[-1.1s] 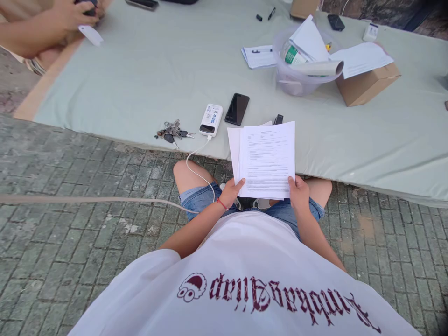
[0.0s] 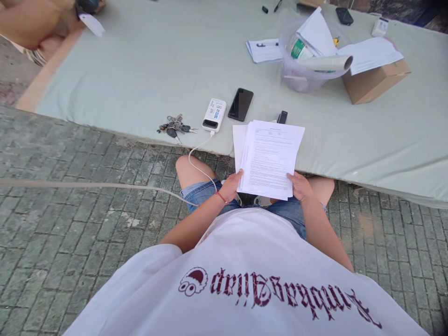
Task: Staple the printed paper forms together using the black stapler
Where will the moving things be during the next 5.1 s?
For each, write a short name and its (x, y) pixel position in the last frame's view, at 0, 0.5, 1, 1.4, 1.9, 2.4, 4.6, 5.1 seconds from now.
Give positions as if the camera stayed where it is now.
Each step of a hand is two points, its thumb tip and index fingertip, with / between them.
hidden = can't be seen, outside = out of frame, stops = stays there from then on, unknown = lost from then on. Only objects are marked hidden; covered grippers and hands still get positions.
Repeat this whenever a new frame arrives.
stack of printed paper forms: (270, 160) (267, 162) (280, 123) (295, 120) (295, 133) (295, 140) (284, 173) (283, 173)
left hand: (245, 169)/(251, 174) (255, 183)/(253, 176) (255, 139)/(243, 123) (261, 122)/(254, 105) (268, 145)/(267, 127) unknown
right hand: (285, 173)/(283, 170) (279, 171)/(275, 168) (284, 154)/(286, 144) (296, 147)/(301, 130) (291, 149)/(297, 132) (297, 152)/(298, 144) (309, 171)/(304, 174) (307, 163)/(302, 165)

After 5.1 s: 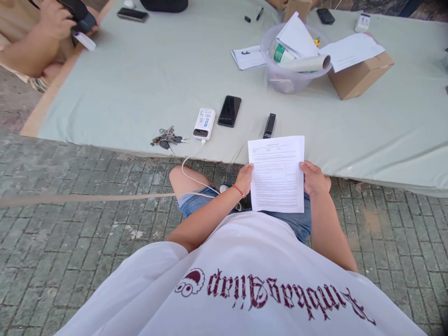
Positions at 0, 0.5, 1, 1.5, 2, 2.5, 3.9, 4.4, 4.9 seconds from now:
stack of printed paper forms: (277, 175) (281, 176) (278, 181) (274, 177) (274, 170) (278, 169) (269, 172) (258, 170) (251, 173)
left hand: (256, 161)/(258, 164) (264, 164)/(268, 166) (268, 168)/(273, 170) (260, 160)/(263, 163) (261, 155)/(262, 157) (260, 164)/(259, 169) (251, 166)/(251, 171) (240, 170)/(239, 176) (231, 172)/(230, 177)
right hand: (299, 163)/(296, 165) (311, 144)/(313, 133) (278, 144)/(275, 148) (284, 143)/(284, 148) (284, 137)/(284, 141) (289, 138)/(290, 143) (282, 114)/(282, 109) (289, 175)/(282, 179) (266, 175)/(263, 177)

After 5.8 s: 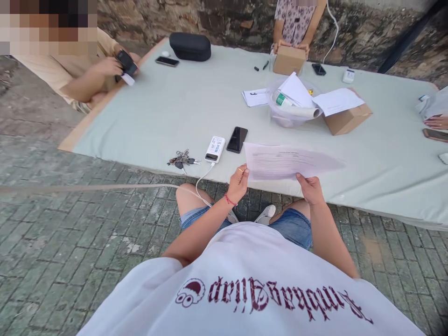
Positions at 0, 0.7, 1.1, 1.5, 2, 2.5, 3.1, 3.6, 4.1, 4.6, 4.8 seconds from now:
stack of printed paper forms: (286, 162) (279, 176) (274, 184) (281, 183) (269, 183) (277, 184) (273, 185) (268, 182) (263, 185) (281, 179) (290, 167)
left hand: (249, 170)/(252, 170) (258, 185)/(255, 187) (252, 193)/(252, 191) (244, 193)/(246, 192) (247, 192)/(249, 190) (245, 191)/(246, 193) (247, 193)/(246, 192) (244, 189)/(245, 192) (250, 196)/(249, 191) (253, 192)/(256, 190) (256, 181)/(258, 178)
right hand: (296, 174)/(291, 173) (293, 183)/(293, 179) (291, 194)/(291, 192) (300, 193)/(299, 190) (288, 191)/(286, 188) (298, 192)/(297, 187) (300, 190)/(301, 191) (289, 188)/(288, 190) (284, 192)/(284, 192) (288, 196)/(288, 184) (286, 185)/(292, 169)

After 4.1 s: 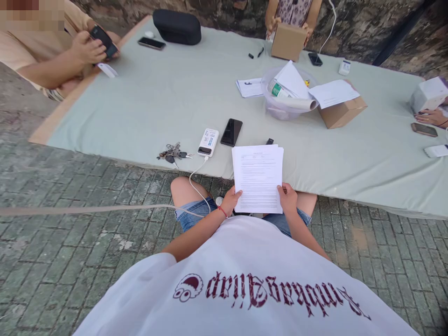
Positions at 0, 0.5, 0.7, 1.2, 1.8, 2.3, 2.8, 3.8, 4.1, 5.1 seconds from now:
stack of printed paper forms: (258, 179) (276, 173) (286, 161) (278, 170) (280, 163) (264, 171) (269, 173) (273, 184) (273, 185) (276, 177)
left hand: (246, 190)/(245, 186) (248, 187)/(251, 185) (252, 175)/(253, 172) (255, 167)/(257, 157) (262, 167)/(263, 157) (253, 163)/(253, 165) (255, 168)/(259, 164) (268, 167)/(280, 177) (270, 170)/(280, 180) (256, 164)/(262, 163)
right hand: (279, 185)/(279, 186) (283, 190)/(283, 178) (282, 179)/(287, 163) (286, 171)/(283, 166) (281, 167)/(283, 155) (284, 172)/(279, 171) (293, 178)/(286, 174) (279, 146)/(273, 150) (280, 146)/(278, 153) (321, 145)/(302, 153)

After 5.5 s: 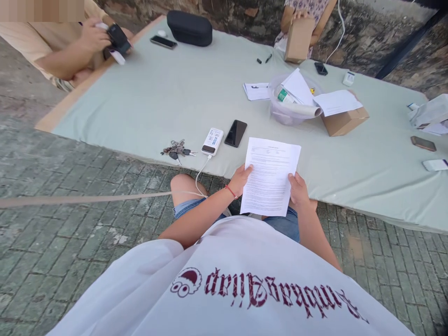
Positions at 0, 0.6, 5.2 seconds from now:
stack of printed paper forms: (270, 177) (273, 180) (274, 188)
left hand: (255, 165)/(258, 163) (258, 169)/(264, 170) unknown
right hand: (289, 174)/(285, 170) (297, 177)/(290, 172) (293, 191)/(293, 192)

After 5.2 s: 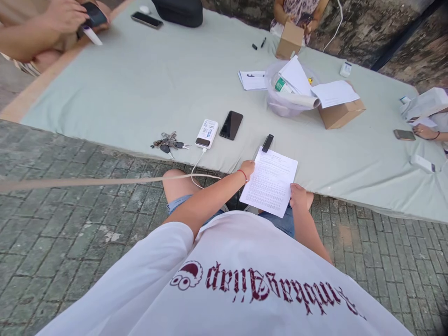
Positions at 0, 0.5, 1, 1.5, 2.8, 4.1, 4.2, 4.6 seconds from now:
stack of printed paper forms: (270, 181) (268, 181) (266, 181) (262, 184) (260, 170) stops
right hand: (289, 184)/(289, 185) (294, 183)/(294, 185) (274, 132)/(275, 129) (263, 136)/(262, 134) (273, 190)/(270, 186) (276, 182)/(274, 179) stops

